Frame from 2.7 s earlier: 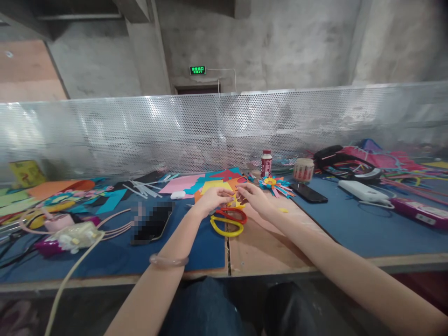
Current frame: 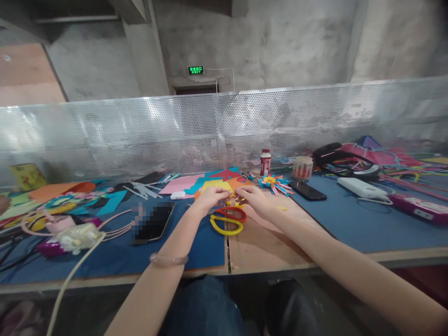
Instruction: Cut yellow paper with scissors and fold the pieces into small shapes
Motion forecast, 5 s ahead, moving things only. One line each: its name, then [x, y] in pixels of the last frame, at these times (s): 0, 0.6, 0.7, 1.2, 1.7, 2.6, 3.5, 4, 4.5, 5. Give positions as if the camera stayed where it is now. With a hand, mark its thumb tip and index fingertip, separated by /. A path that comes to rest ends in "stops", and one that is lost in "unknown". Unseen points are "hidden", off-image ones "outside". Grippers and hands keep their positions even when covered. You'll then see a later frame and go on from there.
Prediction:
left hand: [232, 193]/[232, 194] [231, 194]/[232, 196] [231, 194]/[232, 196] [231, 193]/[231, 193] [225, 182]/[231, 197] [233, 197]/[230, 200] [233, 192]/[233, 194] [233, 188]/[233, 191] stops
right hand: [237, 191]/[233, 196] [235, 193]/[239, 199] [235, 193]/[238, 199] [235, 192]/[236, 197] [238, 194]/[239, 199] [235, 204]/[235, 204] [238, 192]/[239, 194] stops

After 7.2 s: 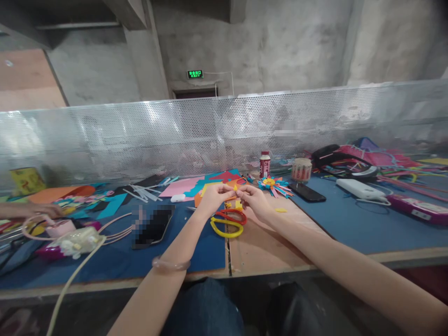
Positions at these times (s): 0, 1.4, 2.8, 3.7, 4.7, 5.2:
left hand: [236, 193]/[236, 191] [235, 197]/[235, 195] [234, 194]/[231, 177] [235, 195]/[232, 181] [229, 194]/[230, 198] [231, 195]/[232, 200]

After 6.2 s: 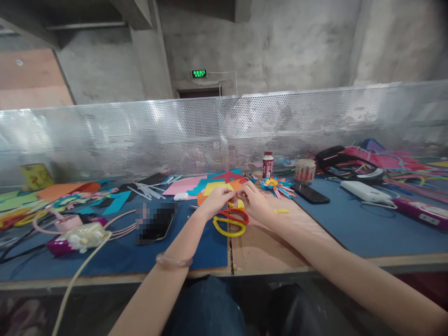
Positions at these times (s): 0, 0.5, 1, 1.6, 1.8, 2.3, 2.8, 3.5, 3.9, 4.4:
small folded yellow paper piece: [236, 194] [235, 194] [237, 195] [236, 196] [236, 196] [236, 195] [237, 194] [236, 196] [234, 195] [277, 210]
left hand: [237, 192]/[238, 198] [236, 194]/[239, 197] [236, 197]/[238, 198] [235, 200]/[237, 200] [236, 200]/[238, 199] [235, 198]/[235, 199] [234, 197]/[235, 199] [234, 197]/[233, 199] [233, 197]/[233, 200] [232, 204]/[234, 204]
right hand: [242, 195]/[239, 198] [242, 194]/[239, 196] [241, 195]/[237, 195] [239, 198]/[240, 197] [239, 198]/[238, 196] [239, 197]/[237, 200] [240, 196]/[241, 202] [245, 204]/[239, 205] [235, 198]/[233, 201] [276, 206]/[274, 207]

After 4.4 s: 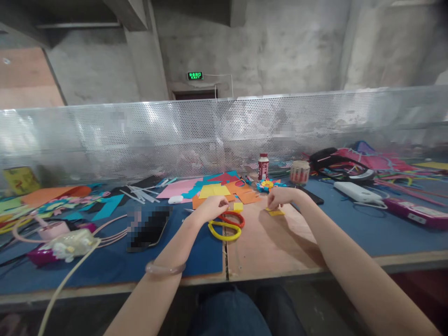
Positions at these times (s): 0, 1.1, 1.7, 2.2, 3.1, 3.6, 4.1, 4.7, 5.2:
small yellow paper square: [238, 206] [238, 206] [235, 203] [235, 191] [232, 183] [233, 189] stops
left hand: [227, 207]/[229, 207] [228, 207]/[231, 207] [228, 207]/[231, 206] [237, 193]/[235, 194] [230, 182]/[227, 184] [233, 185]/[232, 186] [229, 183]/[228, 184] [232, 187]/[229, 184] [235, 190]/[229, 183]
right hand: [271, 208]/[270, 209] [236, 201]/[235, 201] [237, 208]/[239, 205] [235, 196]/[232, 185] [237, 187]/[236, 188] [237, 189]/[234, 189] [239, 190]/[231, 187] [239, 189]/[233, 187] [236, 193]/[234, 190]

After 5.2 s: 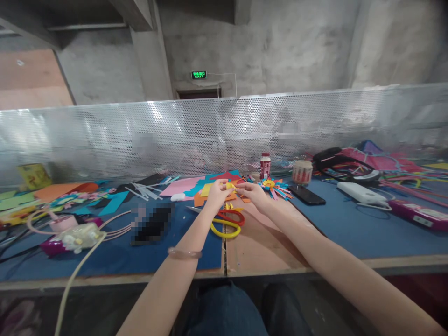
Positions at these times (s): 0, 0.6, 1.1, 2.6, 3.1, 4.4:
small yellow paper square: [230, 188] [232, 190] [233, 189] [232, 189] [235, 184] [239, 183]
left hand: [236, 189]/[230, 182] [235, 191]/[232, 182] [237, 191]/[232, 182] [237, 191]/[232, 184] [234, 183]/[232, 183] [239, 190]/[241, 191]

